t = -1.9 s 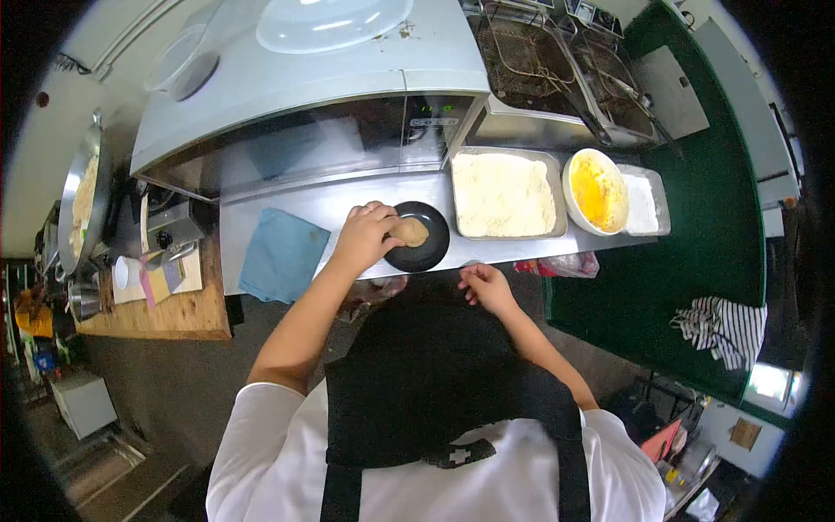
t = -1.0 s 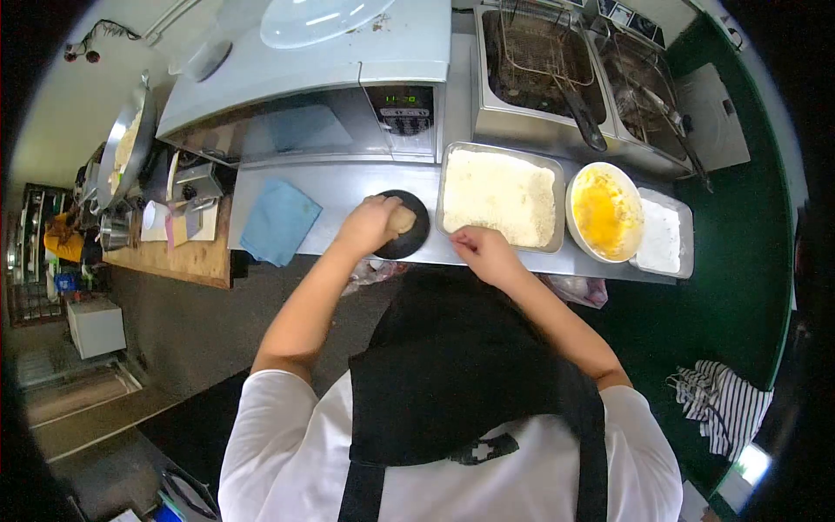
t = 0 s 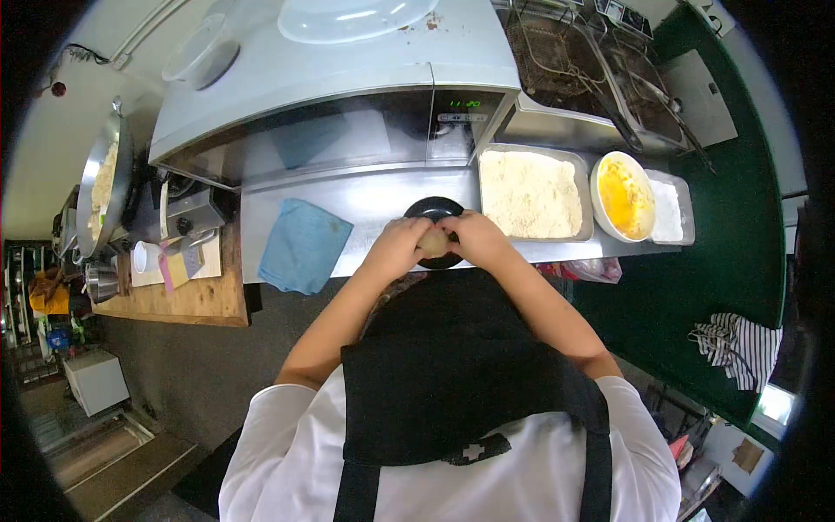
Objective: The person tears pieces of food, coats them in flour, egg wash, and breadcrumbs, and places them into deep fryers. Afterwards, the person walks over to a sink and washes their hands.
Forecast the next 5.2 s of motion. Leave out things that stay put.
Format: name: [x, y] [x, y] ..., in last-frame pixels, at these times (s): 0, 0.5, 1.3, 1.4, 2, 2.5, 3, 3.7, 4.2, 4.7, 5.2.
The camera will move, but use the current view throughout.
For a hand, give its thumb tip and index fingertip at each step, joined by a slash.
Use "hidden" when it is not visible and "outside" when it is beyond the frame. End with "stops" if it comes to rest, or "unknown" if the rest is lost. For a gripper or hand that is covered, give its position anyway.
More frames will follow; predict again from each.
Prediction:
raw meat slice: [433, 241] [431, 223] [426, 224] [426, 224] [425, 222] [424, 222] [433, 226] [436, 225] [433, 214] [433, 220] [431, 223]
left hand: [427, 252]/[427, 228] [425, 230]/[418, 217] [424, 234]/[421, 211] [422, 234]/[420, 210] [422, 231]/[420, 207] [425, 233]/[422, 212] [427, 239]/[426, 215] [433, 241]/[429, 215] [437, 225]/[426, 201] [431, 231]/[427, 202] [426, 229]/[427, 206]
right hand: [449, 246]/[443, 229] [447, 236]/[441, 213] [437, 230]/[437, 215] [437, 230]/[437, 216] [442, 231]/[438, 222] [441, 233]/[436, 222] [443, 230]/[435, 212] [445, 229]/[441, 209] [447, 224]/[449, 204] [442, 230]/[441, 205] [439, 236]/[442, 212]

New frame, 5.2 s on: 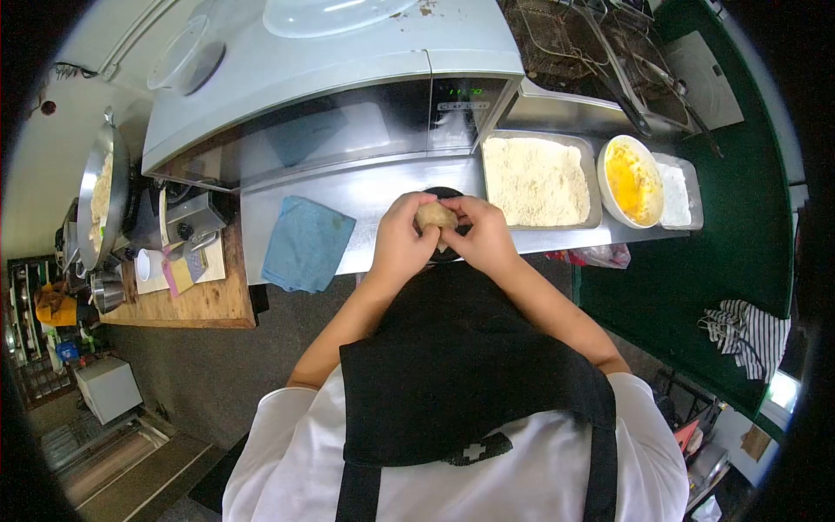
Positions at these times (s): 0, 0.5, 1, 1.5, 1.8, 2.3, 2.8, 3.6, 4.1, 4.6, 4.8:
raw meat slice: [436, 217] [440, 212] [446, 210] [443, 217] [430, 224] [432, 217] [437, 209] [647, 215] [703, 207] [701, 202] [691, 204]
left hand: [430, 223]/[431, 199] [431, 220]/[428, 188] [426, 212]/[428, 190] [421, 215]/[424, 198] [424, 210]/[422, 188] [431, 207]/[427, 179] [438, 220]/[435, 198] [648, 231]/[644, 209] [704, 225]/[704, 200] [705, 220]/[700, 202] [697, 216]/[694, 201]
right hand: [444, 230]/[446, 205] [440, 226]/[441, 197] [440, 220]/[446, 197] [438, 226]/[446, 210] [447, 223]/[448, 209] [439, 215]/[438, 199] [445, 208]/[448, 198] [653, 215]/[654, 207] [707, 202]/[704, 196] [704, 199]/[702, 191] [710, 194]/[709, 187]

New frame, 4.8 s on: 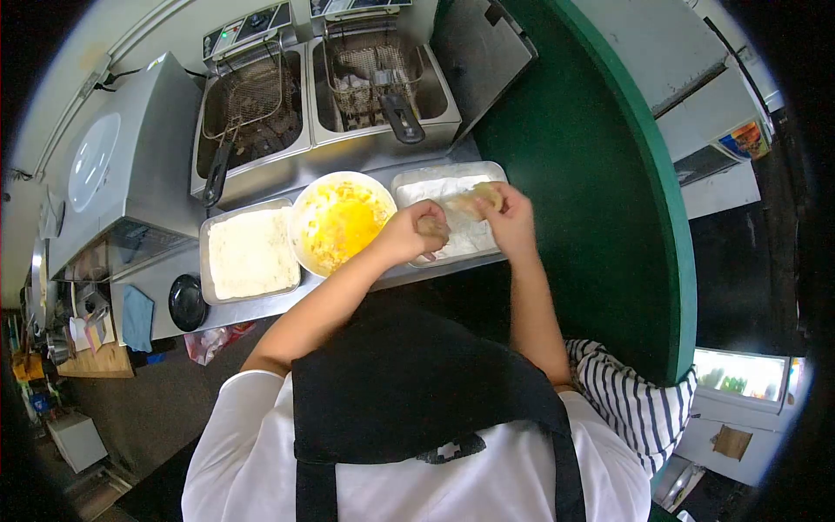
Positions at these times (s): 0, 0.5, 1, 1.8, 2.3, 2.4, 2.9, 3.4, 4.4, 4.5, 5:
raw meat slice: [432, 228] [401, 216] [421, 219] [455, 231] [451, 223] [451, 223] [449, 225] [471, 243] [485, 243] [491, 237] [476, 226]
raw meat slice: [475, 200] [458, 203] [446, 198] stops
long raw meat slice: hidden hidden hidden hidden hidden hidden hidden [434, 217] [447, 233] hidden hidden
left hand: [444, 243]/[444, 220] [403, 223]/[404, 198] [424, 228]/[414, 208] [445, 224]/[447, 218] [459, 230]/[447, 216] [457, 230]/[445, 215] [447, 231]/[437, 210] [434, 222]/[429, 202] [455, 236]/[453, 234] [463, 240]/[460, 236] [471, 229]/[465, 223]
right hand: [472, 201]/[474, 190] [454, 205]/[456, 202] [449, 207]/[446, 201] [462, 235]/[461, 222] [456, 232]/[472, 219] [455, 232]/[470, 220] [456, 236]/[461, 215] [469, 231]/[467, 215] [489, 232]/[485, 226] [496, 233]/[491, 224] [485, 221]/[482, 210]

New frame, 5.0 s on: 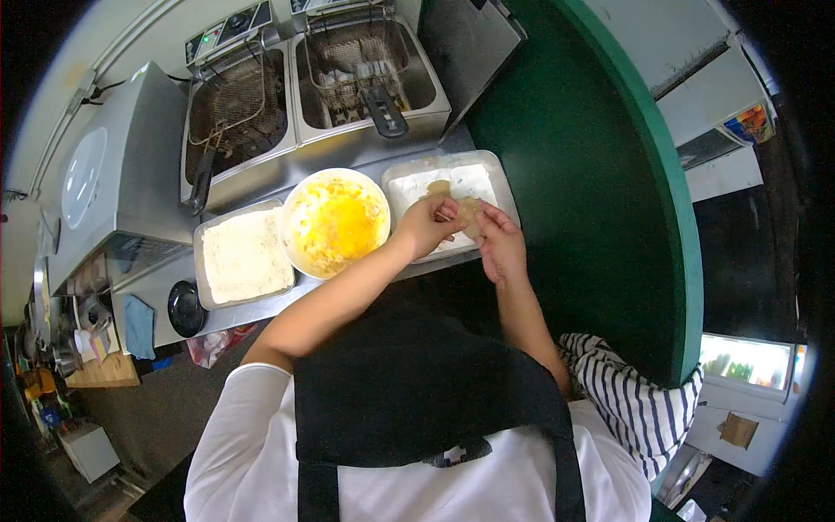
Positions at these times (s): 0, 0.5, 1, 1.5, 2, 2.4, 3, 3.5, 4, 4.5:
raw meat slice: [470, 218] [457, 222] [442, 223] [448, 215] [448, 207] [449, 209] [455, 215] [454, 217] [450, 228] [450, 229]
left hand: [465, 221]/[459, 216] [447, 216]/[449, 210] [439, 207]/[440, 205] [433, 203]/[433, 201] [438, 204]/[437, 197] [434, 203]/[434, 192] [442, 212]/[440, 200] [446, 216]/[445, 208] [446, 216]/[444, 210] [455, 234]/[449, 219]
right hand: [479, 213]/[476, 202] [469, 216]/[462, 206] [460, 223]/[462, 208] [448, 228]/[459, 206] [449, 220]/[464, 198] [452, 221]/[469, 197] [460, 219]/[473, 194] [453, 224]/[465, 198] [459, 223]/[467, 200] [464, 222]/[470, 204]

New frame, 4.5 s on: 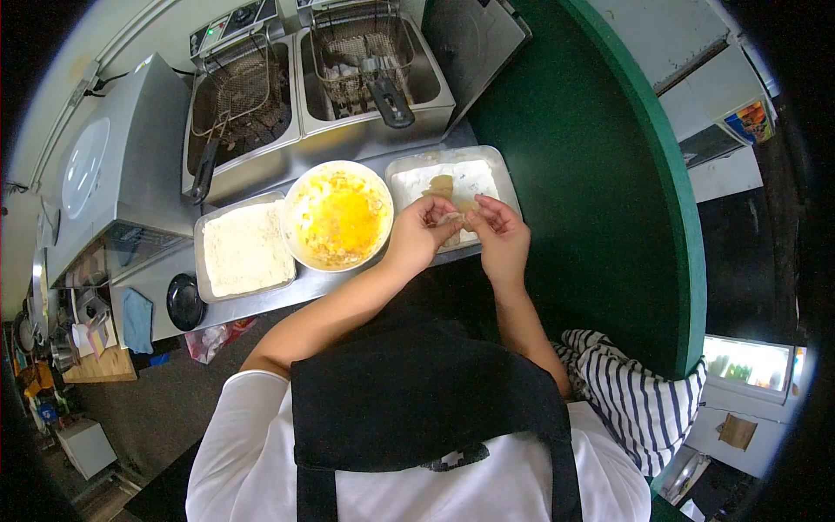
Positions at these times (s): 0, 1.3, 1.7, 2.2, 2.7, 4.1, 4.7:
raw meat slice: [454, 222] [392, 224] [384, 233] [387, 231] [384, 221] [453, 222] [460, 227]
left hand: [459, 227]/[453, 212] [390, 220]/[387, 206] [389, 221]/[383, 216] [388, 226]/[388, 216] [390, 225]/[378, 194] [314, 249]/[317, 238] [287, 248]/[289, 239]
right hand: [468, 215]/[474, 198] [477, 207]/[478, 194] [483, 194]/[481, 184] [470, 191]/[471, 191] [466, 191]/[467, 189] [458, 216]/[452, 212] [465, 230]/[461, 231]

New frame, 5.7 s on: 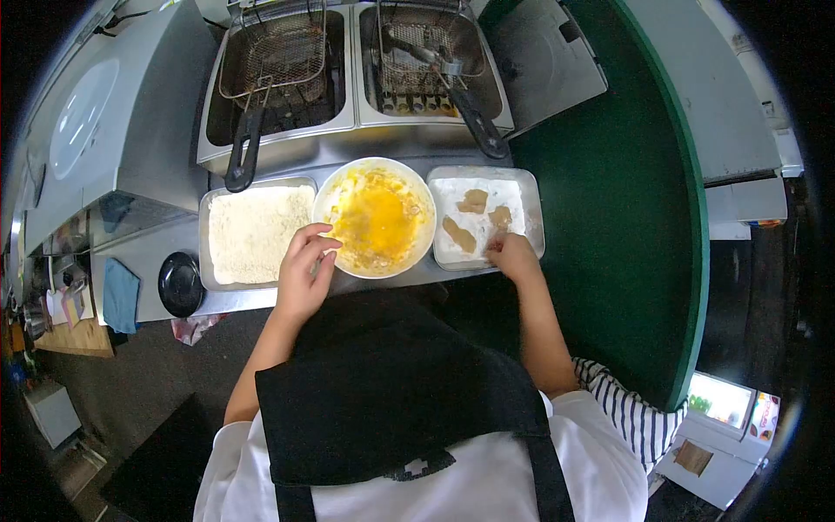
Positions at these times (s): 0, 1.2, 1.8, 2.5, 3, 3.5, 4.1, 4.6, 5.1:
raw meat slice: [496, 243] [498, 243] [508, 237] [503, 241] [446, 202] [368, 204] [363, 207] [358, 220] [349, 218]
left hand: [329, 254]/[336, 245] [330, 251]/[336, 244] [337, 252]/[344, 244] [349, 254]/[354, 246] [337, 272]/[340, 262] [303, 277]/[301, 265] [286, 280]/[287, 271] [300, 294]/[298, 286] [300, 326]/[297, 317]
right hand: [492, 251]/[496, 248] [504, 238]/[512, 234] [511, 234]/[520, 227] [496, 246]/[504, 233] [450, 212]/[451, 202] [371, 204]/[371, 204] [367, 200]/[371, 194] [358, 226]/[360, 216] [354, 207]/[360, 206]

